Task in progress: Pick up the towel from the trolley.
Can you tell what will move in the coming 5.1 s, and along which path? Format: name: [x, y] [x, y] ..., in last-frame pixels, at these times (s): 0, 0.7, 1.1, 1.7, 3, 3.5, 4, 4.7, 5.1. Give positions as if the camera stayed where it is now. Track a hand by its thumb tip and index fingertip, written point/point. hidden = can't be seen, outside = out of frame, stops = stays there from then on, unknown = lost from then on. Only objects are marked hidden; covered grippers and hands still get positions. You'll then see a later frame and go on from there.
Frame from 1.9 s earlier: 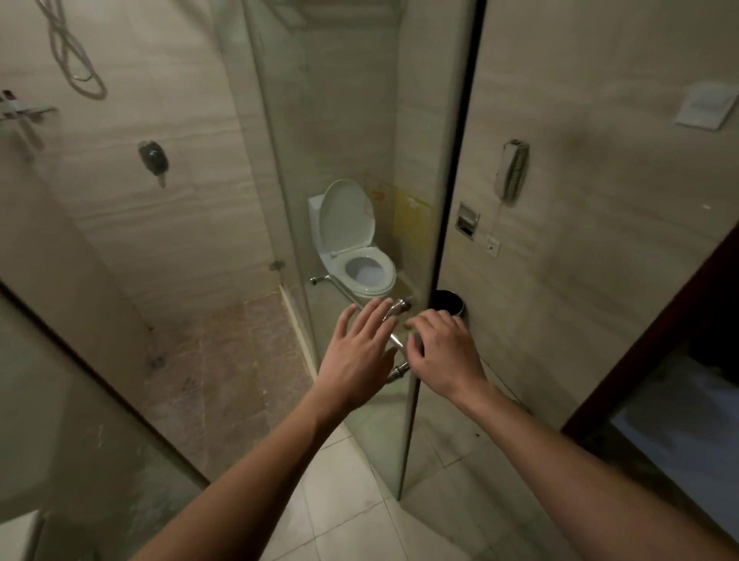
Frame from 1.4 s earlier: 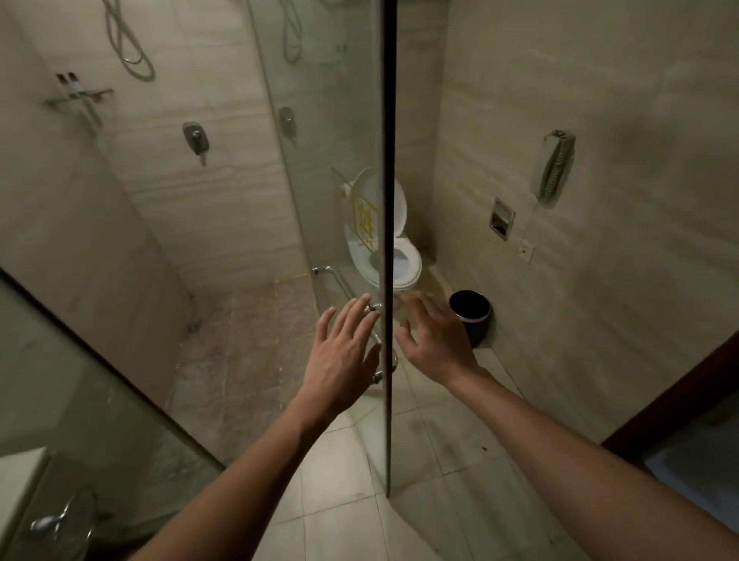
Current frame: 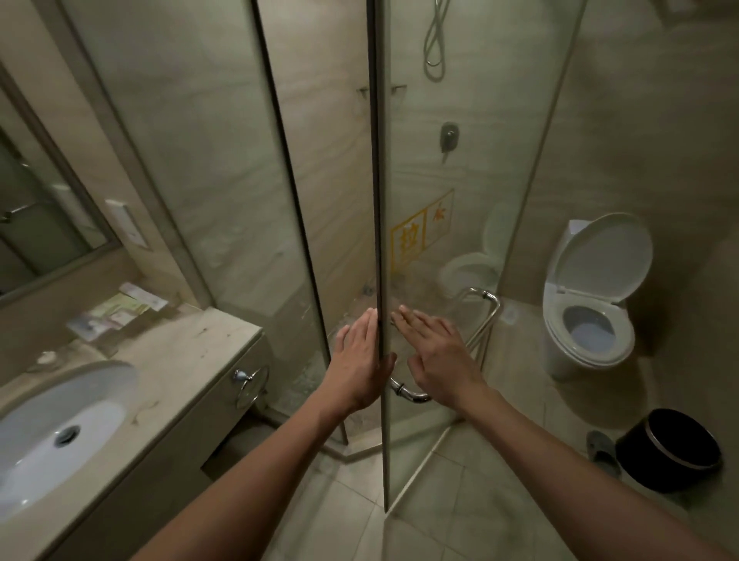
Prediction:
glass shower door with chrome handle: [450, 231] [415, 216] [411, 216] [405, 213] [410, 221] [410, 221] [410, 221] [410, 221] hidden
left hand: [390, 349]/[372, 305] [331, 296]/[317, 256] [324, 286]/[306, 244] [318, 280]/[303, 231] [346, 295]/[346, 257] [449, 334]/[459, 302] [667, 497]/[693, 454] outside outside
right hand: [412, 356]/[395, 314] [342, 292]/[334, 259] [341, 280]/[330, 248] [340, 265]/[325, 237] [364, 287]/[372, 267] [470, 348]/[494, 325] [691, 524]/[719, 495] outside outside

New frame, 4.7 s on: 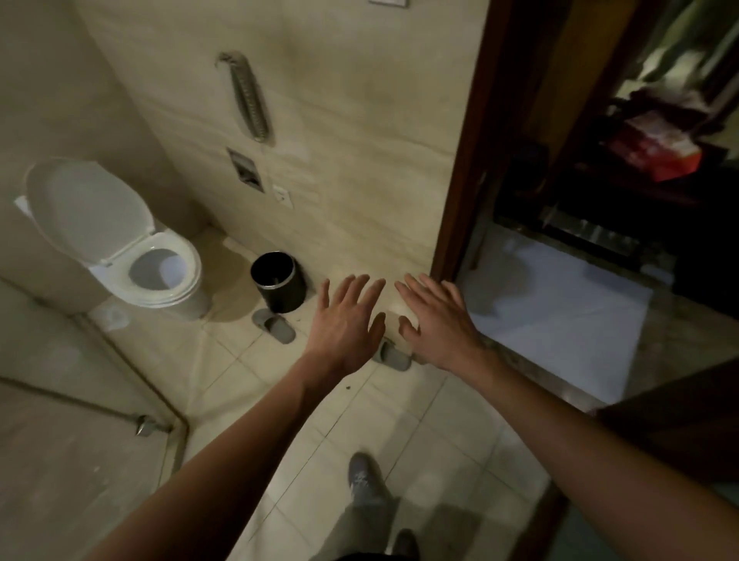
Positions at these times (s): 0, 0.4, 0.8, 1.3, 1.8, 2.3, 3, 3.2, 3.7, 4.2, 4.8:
left hand: [384, 312]/[380, 273] [454, 253]/[463, 222] [537, 221]/[547, 196] [603, 180]/[606, 159] [603, 141]/[602, 120] [594, 97]/[593, 74] [573, 59]/[557, 45] [555, 56]/[536, 47] [487, 51]/[473, 44] [464, 43]/[451, 36] [433, 36]/[423, 30]
right hand: [401, 317]/[398, 280] [473, 252]/[482, 221] [552, 239]/[568, 212] [625, 185]/[632, 164] [627, 147]/[625, 134] [616, 94]/[612, 82] [573, 52]/[561, 42] [556, 51]/[544, 40] [492, 46]/[483, 38] [473, 37]/[465, 31] [443, 32]/[437, 25]

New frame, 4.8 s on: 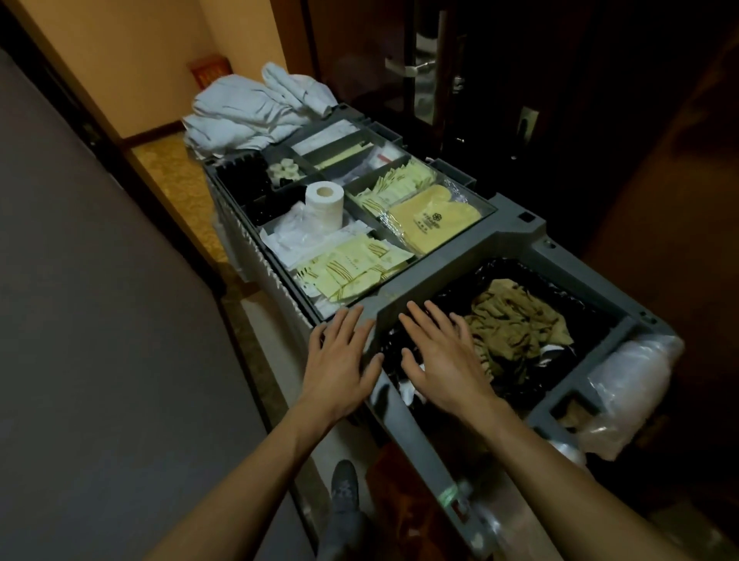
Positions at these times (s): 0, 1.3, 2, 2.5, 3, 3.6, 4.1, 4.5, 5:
white waffle-textured towel: [237, 101] [237, 101] [237, 101] [237, 101] [237, 101] [237, 101] [237, 101] [239, 94] [248, 120]
left hand: [379, 352]/[370, 315] [311, 240]/[311, 219] [263, 171]/[266, 156] [247, 159]/[249, 142] [232, 132]/[235, 121] [225, 111]/[228, 99] [224, 108]/[225, 90] [209, 79]/[214, 81] [217, 75]/[207, 93]
right hand: [406, 347]/[405, 311] [328, 239]/[331, 213] [272, 167]/[278, 150] [258, 151]/[262, 133] [240, 129]/[245, 112] [229, 110]/[234, 88] [238, 105]/[235, 91] [249, 103]/[237, 85] [261, 116]/[238, 96]

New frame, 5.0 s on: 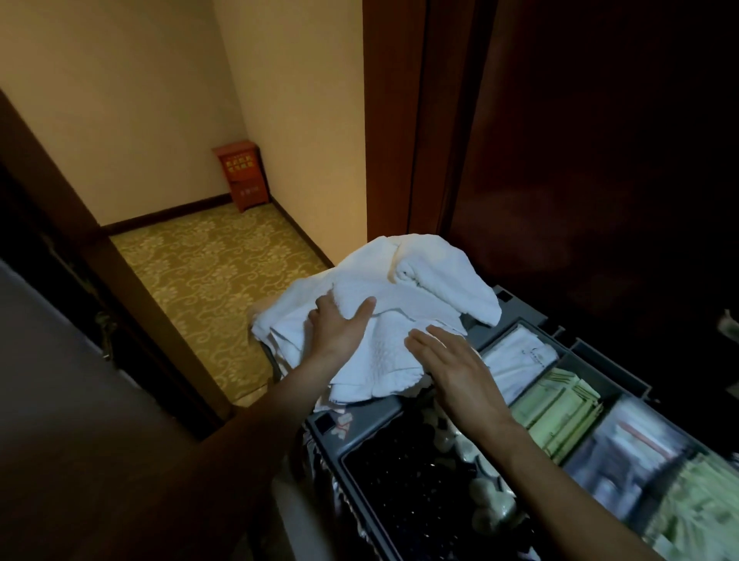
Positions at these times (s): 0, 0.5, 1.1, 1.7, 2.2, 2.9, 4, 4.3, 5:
white waffle-textured towel: [387, 335] [440, 383] [558, 408] [593, 431] outside outside hidden hidden hidden
left hand: [371, 295]/[331, 300] [445, 369]/[428, 354] [606, 425]/[585, 378] [671, 431]/[676, 380] outside unknown
right hand: [461, 384]/[416, 343] [533, 466]/[486, 423] outside/[624, 486] [694, 496]/outside outside unknown

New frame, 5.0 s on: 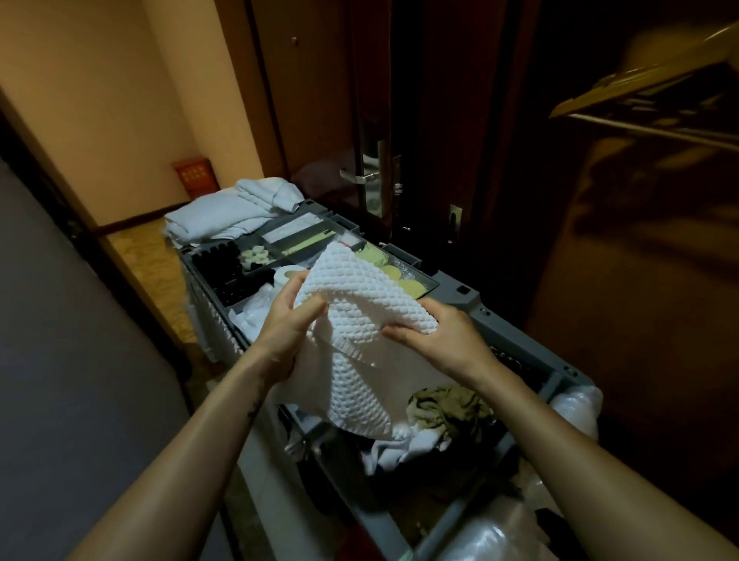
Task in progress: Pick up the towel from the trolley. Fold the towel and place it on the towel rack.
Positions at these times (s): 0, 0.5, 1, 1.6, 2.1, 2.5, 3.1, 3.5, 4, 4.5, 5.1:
white waffle-textured towel: [356, 339] [386, 498] outside hidden hidden hidden hidden hidden hidden hidden hidden
left hand: [329, 302]/[335, 277] [338, 464]/[328, 414] outside unknown
right hand: [384, 328]/[396, 314] [435, 469]/[414, 391] outside unknown

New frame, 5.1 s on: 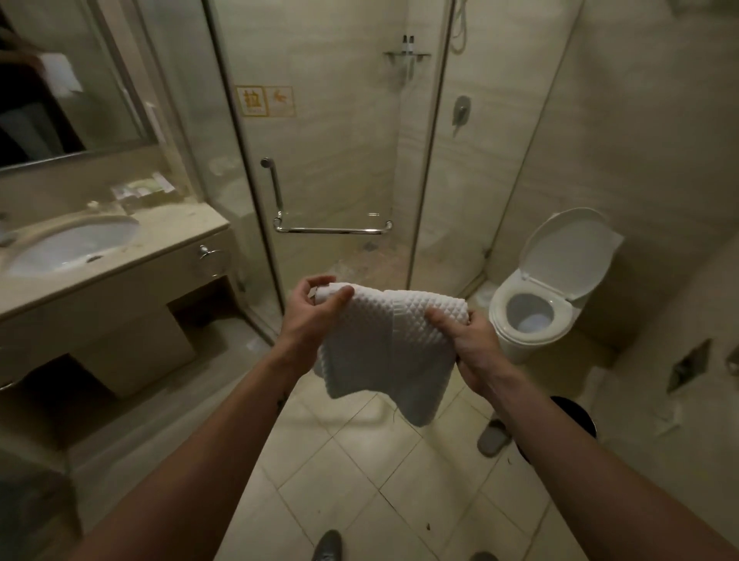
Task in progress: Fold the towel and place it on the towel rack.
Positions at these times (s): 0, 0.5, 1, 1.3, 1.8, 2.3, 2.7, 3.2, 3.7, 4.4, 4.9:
white waffle-textured towel: [388, 347] [390, 254] [455, 236] [501, 208] [527, 197] [543, 159] [552, 153] [557, 150] [597, 132] [614, 122] [616, 115]
left hand: [350, 289]/[336, 279] [377, 206]/[369, 192] [448, 200]/[442, 180] [492, 178]/[479, 161] [525, 153]/[515, 148] [540, 126]/[534, 121] [550, 128]/[547, 126] [584, 136]/[587, 117] [610, 108]/[621, 108] [619, 95]/[628, 83] [628, 88]/[633, 75]
right hand: [426, 306]/[433, 306] [446, 231]/[459, 215] [491, 215]/[513, 197] [531, 193]/[550, 178] [563, 179]/[578, 167] [568, 144]/[585, 138] [568, 124]/[588, 122] [584, 108]/[599, 116] [620, 101]/[617, 91] [632, 104]/[635, 88] [627, 101]/[628, 90]

